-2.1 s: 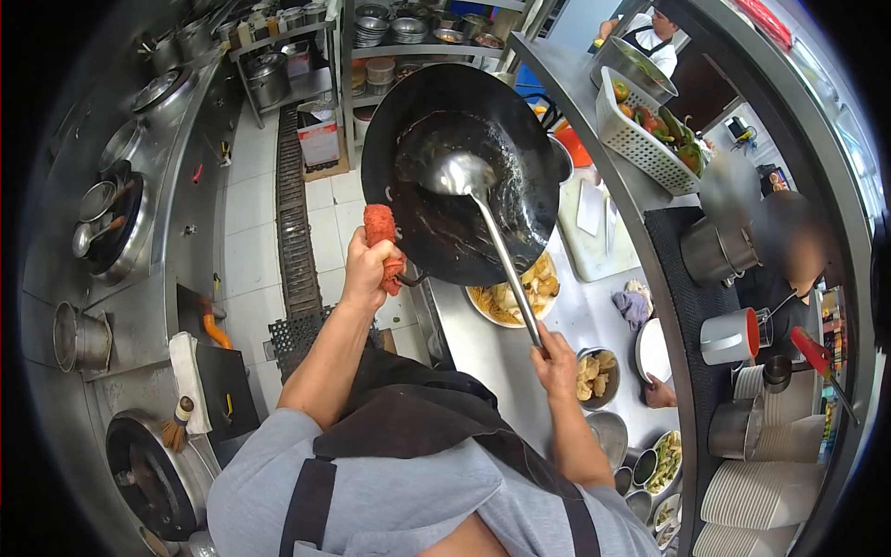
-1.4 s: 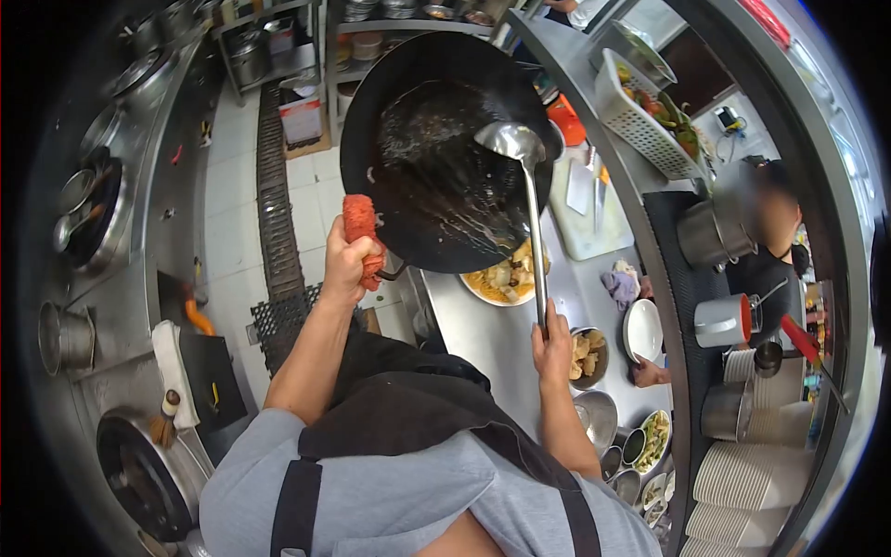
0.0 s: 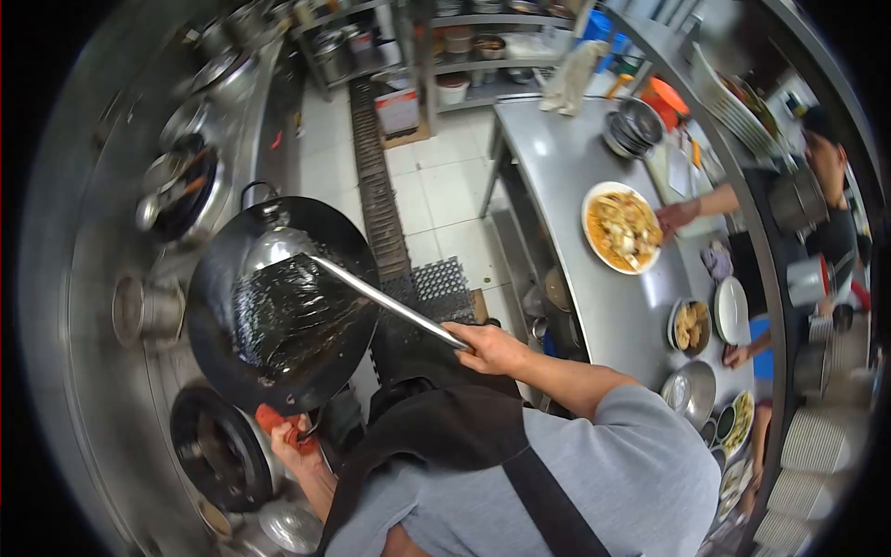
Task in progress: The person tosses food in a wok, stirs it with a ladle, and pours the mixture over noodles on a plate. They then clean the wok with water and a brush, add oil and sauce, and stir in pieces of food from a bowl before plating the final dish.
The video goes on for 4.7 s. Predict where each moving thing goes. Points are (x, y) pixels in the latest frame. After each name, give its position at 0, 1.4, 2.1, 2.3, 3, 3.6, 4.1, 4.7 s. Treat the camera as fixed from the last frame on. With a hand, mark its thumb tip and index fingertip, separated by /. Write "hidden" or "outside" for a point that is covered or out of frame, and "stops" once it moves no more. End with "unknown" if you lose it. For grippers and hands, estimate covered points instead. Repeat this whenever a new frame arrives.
black wok: (283, 304) (208, 462) stops
steel ladle with wooden handle: (365, 288) (194, 520) outside outside (153, 390) (211, 439) (196, 439) (201, 422)
red cloth: (285, 426) (281, 496) (335, 510) (331, 512) (342, 516) stops
left hand: (285, 421)/(281, 405) (267, 505)/(270, 495) (331, 512)/(336, 517) (327, 513)/(333, 519) (264, 507)/(261, 519) (236, 463)/(240, 465) (299, 488)/(295, 498) (485, 316)/(488, 311)
right hand: (461, 352)/(446, 321) (183, 498)/(183, 500) outside (208, 552)/(213, 552) (163, 365)/(158, 362) (215, 380)/(204, 394) (207, 399)/(199, 409) (207, 378)/(200, 377)

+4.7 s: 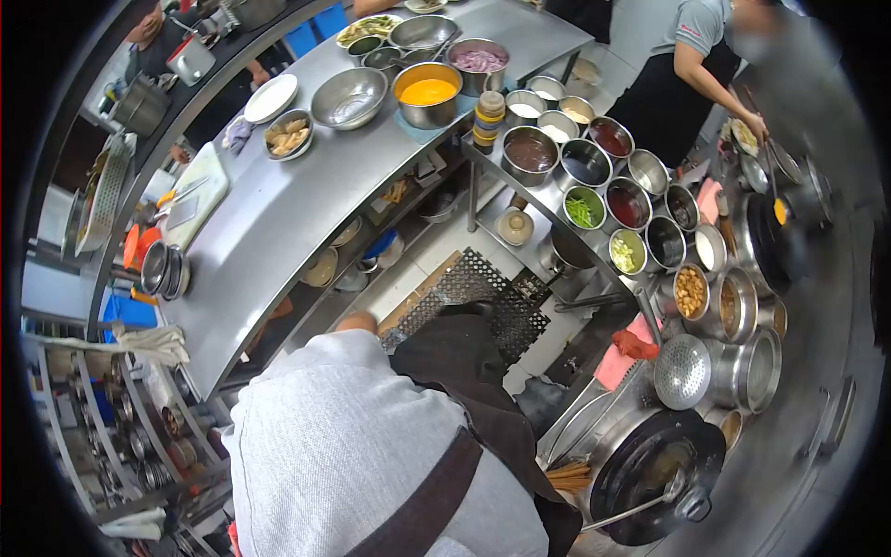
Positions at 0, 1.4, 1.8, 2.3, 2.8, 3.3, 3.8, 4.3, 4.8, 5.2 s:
steel ladle with wooden handle: (626, 514) (626, 514) (626, 514) (626, 514) (626, 514) (624, 513) (729, 458) (753, 390) (737, 447) (660, 495)
left hand: (370, 327)/(366, 326) (461, 270)/(464, 267) (391, 244)/(394, 244) (548, 323)/(556, 322) (467, 252)/(467, 249) (535, 315)/(534, 310) (529, 280)/(525, 279) (530, 267)/(524, 265) (521, 281)/(514, 277) (533, 315)/(531, 311)
right hand: (575, 531)/(579, 537) (490, 415)/(501, 410) (472, 440)/(474, 446) (496, 426)/(491, 429) (512, 454)/(513, 454) (570, 527)/(579, 530) (711, 478)/(714, 479) (752, 392)/(749, 392) (731, 466)/(730, 455) (630, 524)/(631, 515)

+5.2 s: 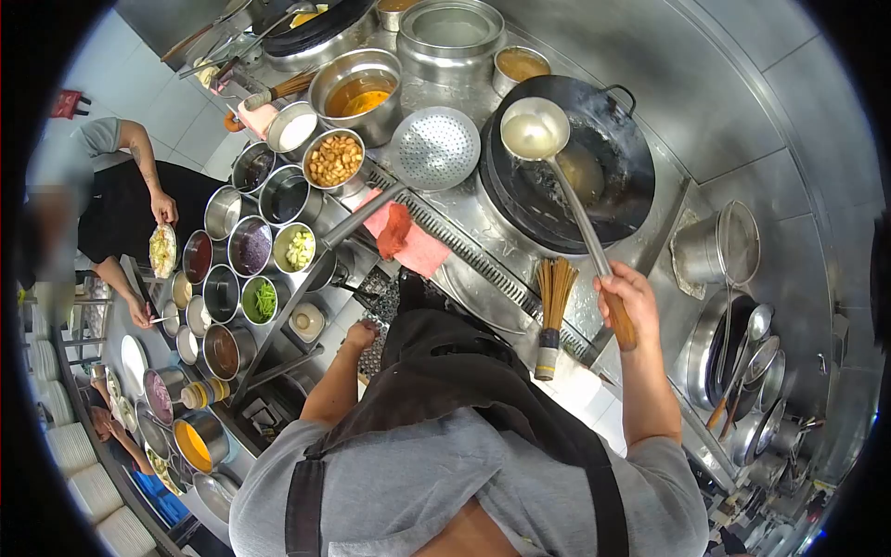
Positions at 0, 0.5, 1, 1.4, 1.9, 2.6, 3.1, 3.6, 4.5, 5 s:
steel ladle with wooden handle: (578, 212) (617, 228) (525, 193) (535, 205) (529, 183) (482, 187) (512, 204) (634, 220) (595, 318) (595, 318)
bamboo wok brush: (553, 315) (553, 315) (553, 315) (577, 321) (606, 183) (626, 181) (627, 198) (641, 269) (591, 226) (557, 170)
left hand: (377, 328)/(375, 327) (424, 319)/(422, 319) (509, 238)/(504, 220) (498, 246)/(499, 238) (474, 186)/(481, 181) (414, 242)/(416, 236) (460, 278)/(453, 272) (565, 288)/(563, 280) (518, 312)/(524, 297) (389, 235)/(375, 210)
right hand: (606, 276)/(596, 263) (615, 296)/(627, 272) (569, 325)/(586, 313) (571, 356)/(578, 341) (637, 217)/(643, 194) (646, 224)/(656, 206) (647, 240)/(658, 223) (655, 325)/(660, 316) (629, 265)/(638, 241) (588, 189)/(594, 168)

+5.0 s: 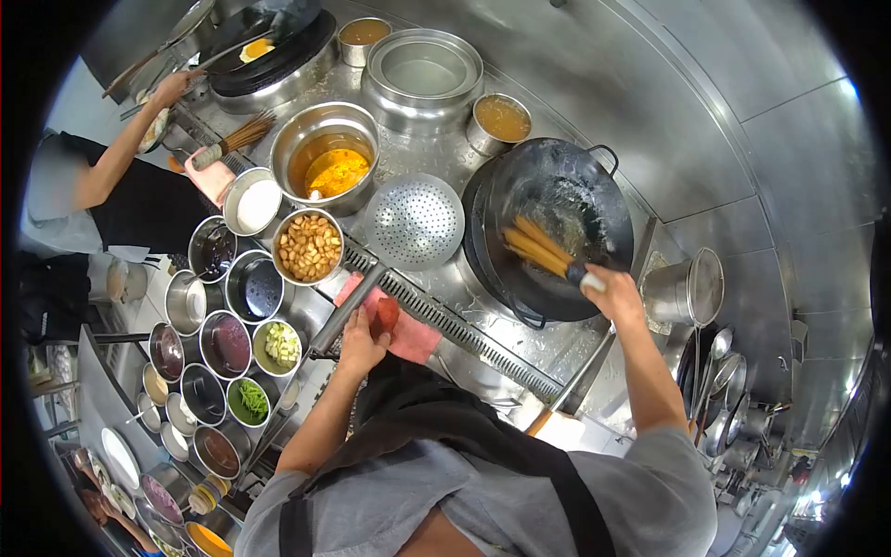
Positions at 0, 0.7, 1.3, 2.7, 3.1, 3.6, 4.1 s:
black wok: (558, 230) (558, 230) (558, 230) (558, 230) (556, 231) (550, 259) (546, 249)
red cloth: (383, 319) (381, 308) (401, 353) (454, 327) (503, 307) (471, 317) (470, 260)
bamboo wok brush: (551, 256) (575, 198) (554, 214) (580, 310) (650, 290) (604, 354) (554, 362)
left hand: (382, 332)/(362, 303) (390, 321)/(373, 300) (410, 344)/(412, 345) (476, 320)/(467, 315) (524, 286)/(520, 296) (487, 313)/(488, 314) (487, 280)/(485, 272)
right hand: (587, 284)/(591, 260) (594, 229)/(601, 215) (578, 251)/(584, 231) (618, 340)/(618, 315) (669, 334)/(674, 319) (624, 402)/(632, 386) (579, 412)/(588, 391)

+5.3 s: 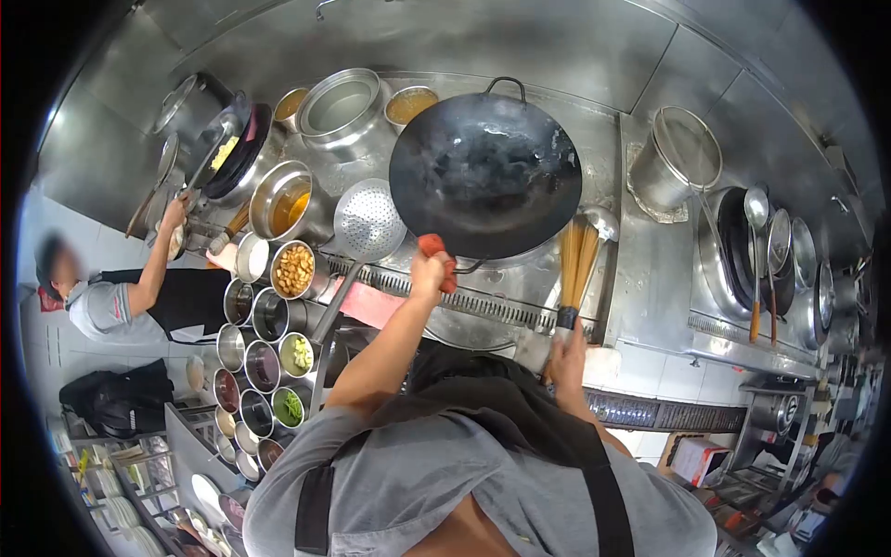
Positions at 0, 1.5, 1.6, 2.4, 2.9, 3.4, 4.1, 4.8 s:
steel ladle with wooden handle: (590, 280) (348, 103) (336, 112) (431, 160) (602, 184) (599, 292) (583, 297) (583, 297)
red cloth: (437, 259) (377, 297) (376, 297) (377, 294) (381, 294) (457, 251) (379, 173) (383, 169)
bamboo wok brush: (575, 274) (551, 301) (551, 301) (551, 301) (551, 301) (551, 301) (590, 278) (476, 191)
left hand: (446, 251)/(442, 246) (384, 298)/(373, 295) (383, 298)/(373, 296) (388, 296)/(375, 290) (389, 283)/(382, 280) (459, 225)/(467, 235) (382, 175)/(384, 168) (384, 171)/(386, 171)
right hand: (558, 337)/(579, 316) (376, 118)/(380, 113) (362, 126)/(368, 126) (480, 189)/(468, 187) (598, 248)/(610, 221) (586, 359)/(600, 341) (582, 326)/(597, 309) (504, 198)/(501, 177)

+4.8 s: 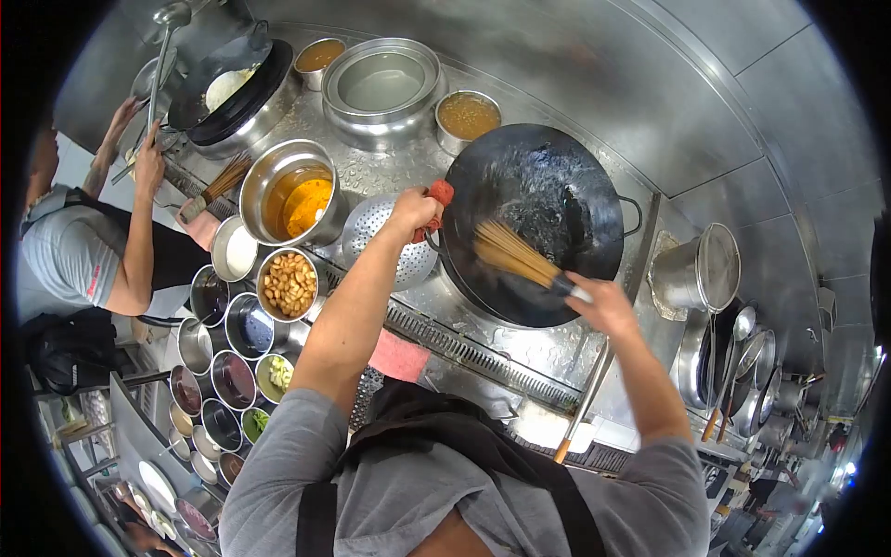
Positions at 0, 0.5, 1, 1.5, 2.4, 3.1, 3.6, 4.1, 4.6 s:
black wok: (532, 223) (532, 222) (530, 223) (520, 221) (576, 253) (539, 234) stops
red cloth: (434, 203) (436, 196) (432, 190) (421, 253) (471, 320) (487, 316) (486, 314) (397, 345) (390, 354)
bamboo wok brush: (529, 262) (520, 257) (503, 243) (621, 300) (531, 331) (634, 202) (619, 213) (523, 262) (655, 316)
left hand: (438, 209)/(437, 205) (437, 203)/(437, 202) (431, 200)/(434, 190) (424, 268)/(406, 210) (465, 333)/(452, 290) (499, 318)/(477, 290) (489, 307)/(482, 298) (410, 353)/(388, 328) (398, 371)/(365, 353)
right hand: (569, 298)/(570, 270) (561, 301)/(564, 272) (543, 294)/(548, 265) (640, 360)/(652, 341) (571, 392)/(574, 365) (641, 229)/(644, 222) (637, 260)/(644, 234) (571, 308)/(571, 279) (629, 366)/(641, 348)

